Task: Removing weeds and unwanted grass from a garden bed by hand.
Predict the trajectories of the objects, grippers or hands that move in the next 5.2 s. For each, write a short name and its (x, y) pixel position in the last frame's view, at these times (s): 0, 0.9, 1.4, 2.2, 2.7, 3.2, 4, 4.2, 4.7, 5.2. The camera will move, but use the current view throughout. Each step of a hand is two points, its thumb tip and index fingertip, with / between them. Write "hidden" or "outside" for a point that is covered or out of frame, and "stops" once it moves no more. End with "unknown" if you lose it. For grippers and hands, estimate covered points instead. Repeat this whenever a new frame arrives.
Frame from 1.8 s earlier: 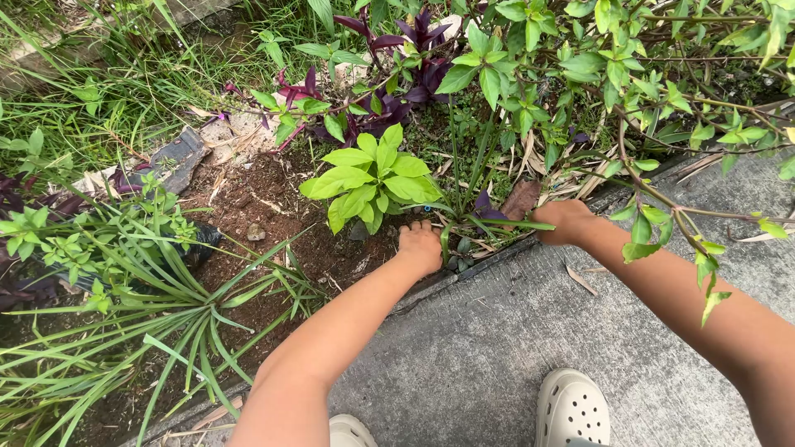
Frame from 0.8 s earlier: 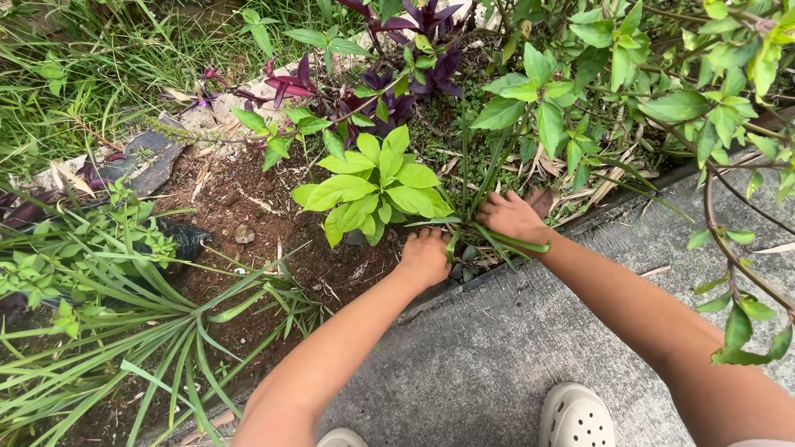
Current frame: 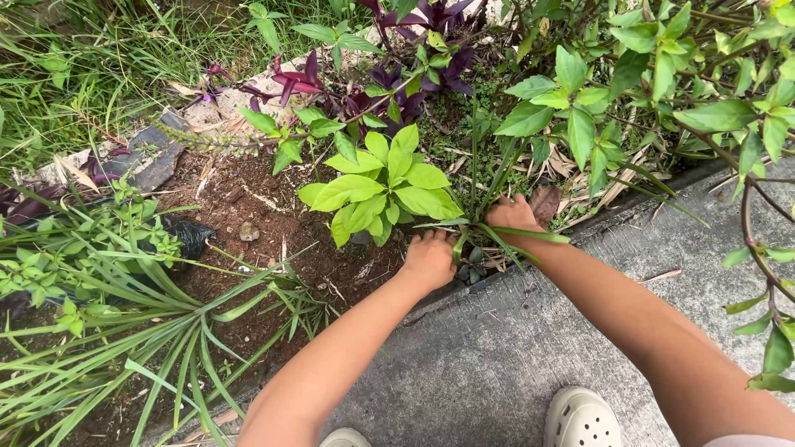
large brown dead leaf: (545, 204) (545, 204) (545, 204) (545, 204) (545, 204) (549, 200) (525, 220) (519, 211) (618, 247) hidden
bunch of dry leaves and twigs: hidden hidden hidden (522, 197) (521, 203) (644, 329) stops
small gray-green weed: (472, 264) (472, 264) (472, 264) (472, 264) (472, 264) (472, 264) (461, 252) (456, 253) stops
left hand: (448, 268)/(448, 246) (455, 302)/(449, 295) (514, 286)/(507, 274) (475, 297)/(475, 284) (462, 283)/(459, 272) (463, 267)/(455, 260) (456, 262)/(454, 255) (451, 268)/(451, 259) (459, 269)/(451, 257) (451, 268)/(449, 261)
right hand: (498, 231)/(501, 228) (616, 250)/(619, 244) (509, 252)/(498, 227) (499, 238)/(490, 222) (496, 231)/(492, 225) (541, 230)/(546, 224) (527, 242)/(531, 203) (537, 235)/(526, 212) (610, 265)/(616, 258) (577, 279)/(583, 260)

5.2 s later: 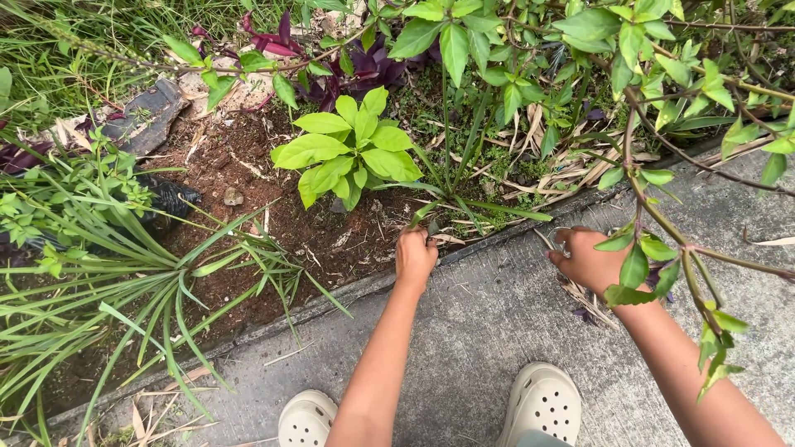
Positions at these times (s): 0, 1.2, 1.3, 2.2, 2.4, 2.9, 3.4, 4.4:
left hand: (430, 244)/(428, 237) (480, 252)/(477, 243) (430, 229)/(423, 232) (466, 248)/(460, 254) (520, 283)/(519, 280) (418, 232)/(420, 226) (456, 247)/(456, 247) (448, 247)/(450, 241)
right hand: (550, 257)/(559, 239) (552, 253)/(558, 239) (553, 254)/(558, 239) (555, 252)/(559, 237) (554, 250)/(560, 235) (556, 254)/(563, 241) (557, 253)/(563, 239) (484, 238)/(474, 210)

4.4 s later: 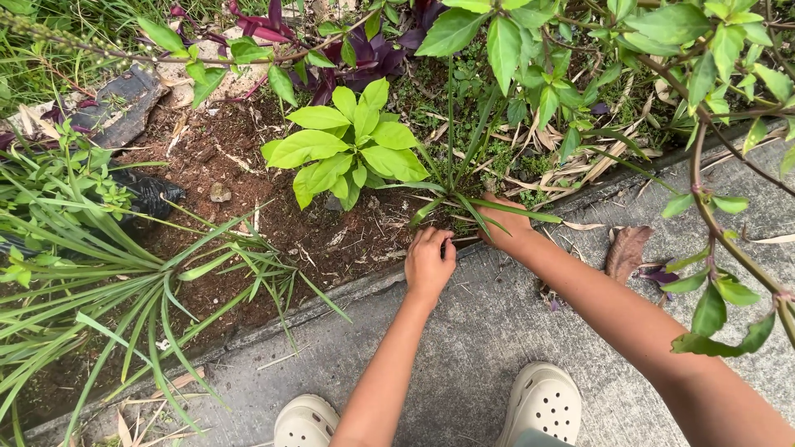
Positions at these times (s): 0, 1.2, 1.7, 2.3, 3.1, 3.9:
small plant with long strap leaves: (451, 194) (451, 194) (451, 194) (450, 185) (438, 192) (433, 193)
left hand: (448, 243)/(450, 237) (449, 240)/(452, 236) (543, 292)/(542, 289) (470, 214)/(477, 177) (455, 222)/(460, 189) (456, 233)/(458, 195)
right hand: (483, 234)/(473, 205) (594, 205)/(594, 199) (600, 242)/(595, 238) (491, 232)/(489, 197) (530, 197)/(522, 195) (499, 201)/(486, 188)

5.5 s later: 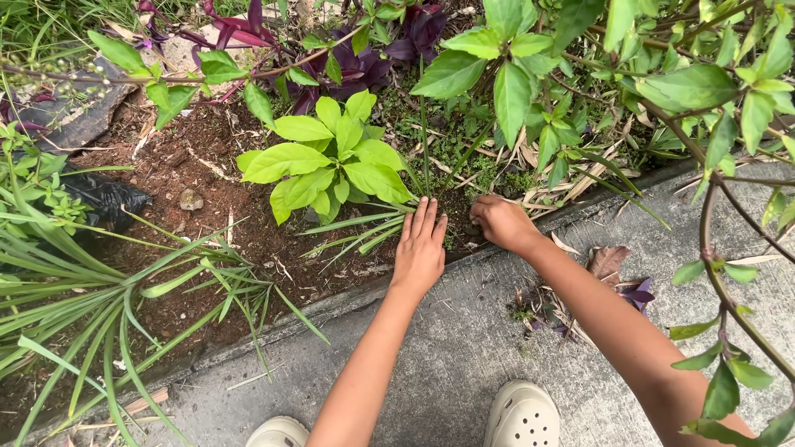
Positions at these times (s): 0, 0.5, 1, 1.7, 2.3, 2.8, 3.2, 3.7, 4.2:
small plant with long strap leaves: (419, 207) (419, 207) (394, 214) (374, 208) (370, 227) (367, 226) (368, 208) (428, 223) (428, 223)
left hand: (438, 246)/(443, 216) (437, 247)/(445, 217) (432, 237)/(431, 223) (404, 214)/(419, 192) (406, 217)/(414, 194) (404, 217)/(413, 194) (409, 202)/(426, 181) (411, 263)/(414, 252) (419, 225)/(424, 215)
right hand: (488, 222)/(474, 215) (506, 216)/(507, 214) (557, 270)/(554, 273) (522, 249)/(524, 247) (446, 227)/(446, 212) (464, 209)/(460, 205) (473, 276)/(472, 260) (441, 240)/(427, 221) (441, 237)/(429, 214)

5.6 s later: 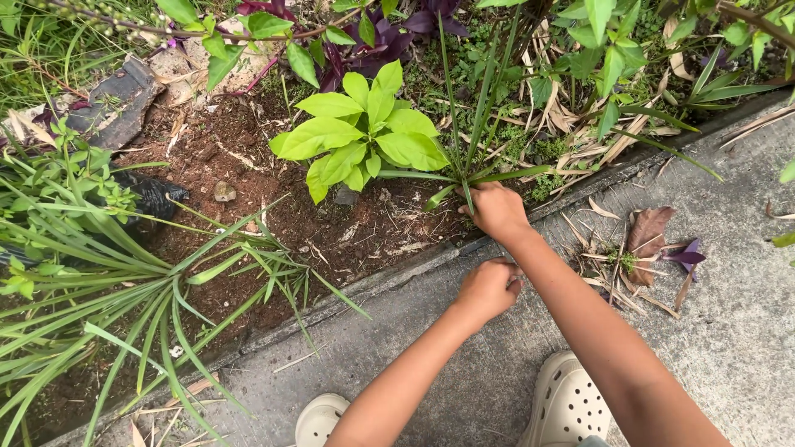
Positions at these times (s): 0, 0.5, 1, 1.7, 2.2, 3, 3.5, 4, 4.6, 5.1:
left hand: (518, 285)/(519, 275) (475, 249)/(474, 243) (456, 230)/(458, 224) (450, 223)/(450, 215) (449, 223)/(449, 215) (449, 223)/(449, 215) (450, 223)/(450, 214) (448, 223)/(449, 214) (443, 219)/(443, 206) (444, 218)/(444, 203)
right hand: (463, 212)/(460, 190) (480, 200)/(475, 199) (505, 184)/(504, 176) (488, 210)/(481, 205) (511, 193)/(515, 185) (490, 213)/(478, 211) (496, 207)/(484, 201) (517, 210)/(519, 212) (517, 219)/(509, 212) (479, 220)/(472, 217)

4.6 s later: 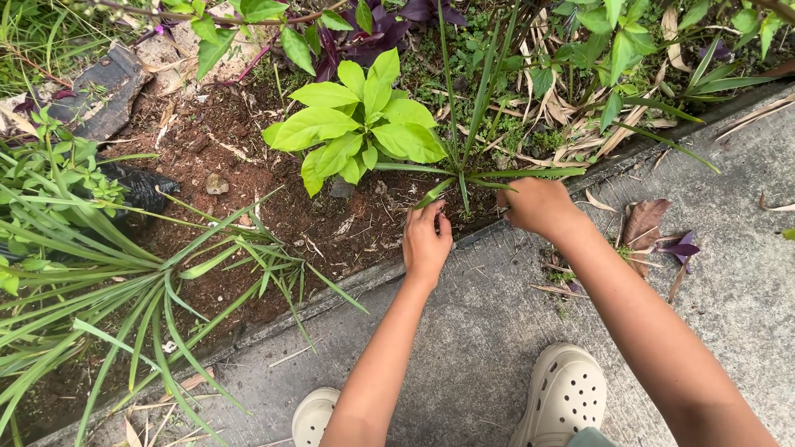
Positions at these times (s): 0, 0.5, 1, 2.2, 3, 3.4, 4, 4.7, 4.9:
right hand: (514, 217)/(506, 210) (476, 218)/(469, 214) (484, 203)/(477, 200) (532, 197)/(527, 197) (490, 203)/(478, 200) (480, 216)/(472, 211) (539, 189)/(532, 192) (533, 197)/(512, 176) (537, 185)/(514, 179)

